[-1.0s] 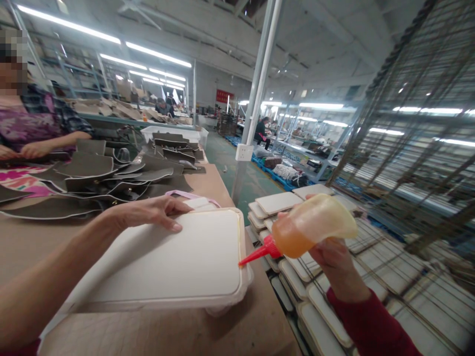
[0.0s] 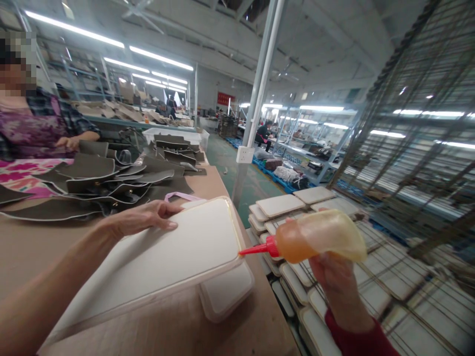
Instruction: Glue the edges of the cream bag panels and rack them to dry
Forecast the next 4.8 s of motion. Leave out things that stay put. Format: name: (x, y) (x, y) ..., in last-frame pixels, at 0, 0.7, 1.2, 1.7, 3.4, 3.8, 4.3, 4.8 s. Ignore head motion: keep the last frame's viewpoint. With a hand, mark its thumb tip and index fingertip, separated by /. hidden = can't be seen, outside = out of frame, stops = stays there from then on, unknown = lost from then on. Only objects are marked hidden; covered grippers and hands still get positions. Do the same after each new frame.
glue squeeze bottle with red nozzle: (315, 237) (306, 239) (292, 236) (284, 239) hidden (255, 277) (279, 239) (266, 252)
cream rounded bag panel: (163, 260) (186, 265) (187, 268) (189, 270) (195, 245) (196, 239) (196, 242) (195, 245)
left hand: (179, 228)/(193, 226) (194, 236)/(204, 229) (197, 235)/(203, 232) (198, 235)/(200, 232) (204, 210)/(198, 213) (203, 204)/(194, 208) stops
right hand: (316, 247)/(322, 206) (302, 244)/(317, 232) (291, 241)/(305, 226) (282, 245)/(291, 228) unknown

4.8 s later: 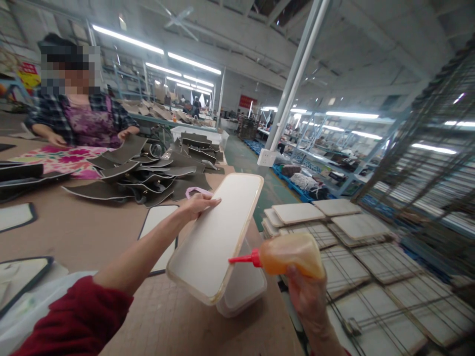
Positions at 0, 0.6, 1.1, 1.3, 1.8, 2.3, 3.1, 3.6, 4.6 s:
glue squeeze bottle with red nozzle: (288, 256) (366, 251) (376, 246) (369, 250) (325, 247) (308, 252) (286, 251) (290, 236) (308, 284)
cream rounded bag panel: (217, 237) (218, 244) (225, 251) (221, 252) (219, 252) (219, 253) (224, 255) (228, 256) (261, 248)
left hand: (227, 201)/(220, 203) (219, 225)/(219, 219) (220, 242)/(219, 231) (215, 244)/(219, 229) (226, 227)/(222, 226) (227, 229)/(222, 230) (230, 233)/(230, 221) (238, 231)/(239, 220) (265, 232)/(262, 225)
right hand: (286, 262)/(295, 246) (371, 254)/(371, 239) (368, 250)/(385, 234) (364, 255)/(379, 240) (324, 254)/(336, 239) (310, 254)/(318, 241) (282, 259)/(298, 241) (286, 241)/(303, 225) (313, 281)/(330, 255)

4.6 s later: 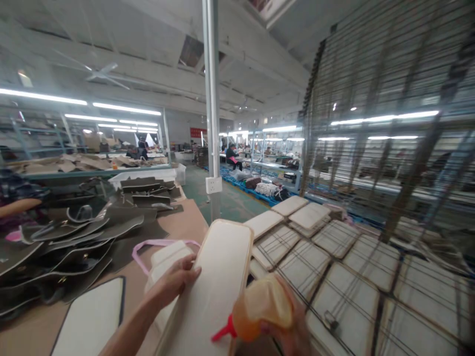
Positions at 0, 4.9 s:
cream rounded bag panel: (210, 292) (326, 231)
cream rounded bag panel: (168, 277) (198, 308)
left hand: (209, 271)/(210, 262) (172, 270)/(167, 257)

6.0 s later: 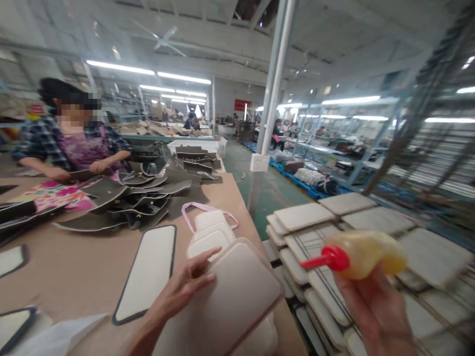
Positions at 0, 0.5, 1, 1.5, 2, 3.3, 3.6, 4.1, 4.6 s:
glue squeeze bottle with red nozzle: (361, 254) (333, 254) (333, 267) (341, 268) (349, 274) (355, 304) (356, 309) (354, 309) (352, 295)
cream rounded bag panel: (219, 307) outside outside outside outside (154, 355) (151, 347) (157, 329) (167, 313)
left hand: (219, 275)/(223, 258) (204, 308)/(230, 294) (193, 329)/(226, 309) (195, 320)/(226, 302) (194, 309)/(225, 288) (195, 283)/(218, 272) (193, 281)/(215, 273) (194, 269)/(215, 259) (195, 254)/(213, 240)
right hand: (371, 254)/(360, 240) (344, 271)/(326, 216) (343, 288)/(326, 222) (354, 290)/(332, 240) (354, 293)/(346, 257) (363, 331)/(354, 247) (367, 343)/(350, 257) (359, 333)/(336, 260) (350, 309)/(359, 268)

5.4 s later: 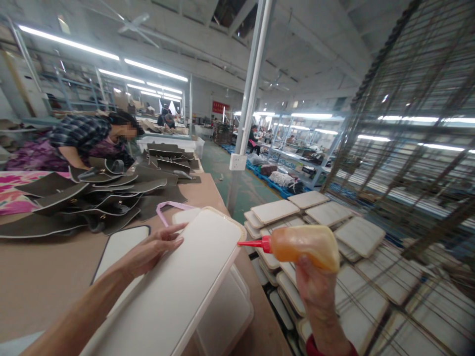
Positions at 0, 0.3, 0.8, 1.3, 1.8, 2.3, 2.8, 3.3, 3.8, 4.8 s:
glue squeeze bottle with red nozzle: (301, 246) (297, 245) (291, 246) (286, 251) (287, 257) (287, 264) (284, 268) (282, 270) (284, 268) (273, 277)
cream rounded bag panel: (171, 289) (174, 290) (175, 295) (178, 296) (181, 291) (188, 278) (189, 266) (187, 257) (185, 250) (197, 231)
left hand: (188, 242)/(194, 223) (188, 242)/(192, 223) (191, 239)/(195, 222) (192, 231)/(197, 216) (194, 224)/(199, 211) (196, 217)/(200, 207) (194, 213)/(198, 204) unknown
right hand: (298, 251)/(311, 237) (295, 249)/(306, 236) (289, 251)/(296, 239) (287, 257)/(290, 243) (286, 264)/(293, 248) (284, 271)/(286, 249) (284, 276)/(279, 240) (282, 278)/(275, 242) (284, 276)/(283, 251) (266, 284)/(285, 264)

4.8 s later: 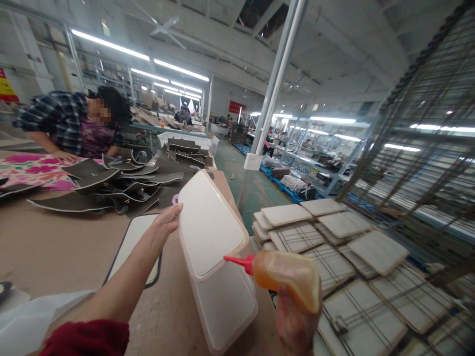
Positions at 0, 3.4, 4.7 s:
glue squeeze bottle with red nozzle: (284, 275) (333, 258) (327, 266)
cream rounded bag panel: (210, 223) (182, 269) hidden
left hand: (185, 206)/(187, 198) (206, 222)/(211, 218) unknown
right hand: (277, 281)/(297, 264) (336, 270)/(330, 242) (331, 279)/(321, 244)

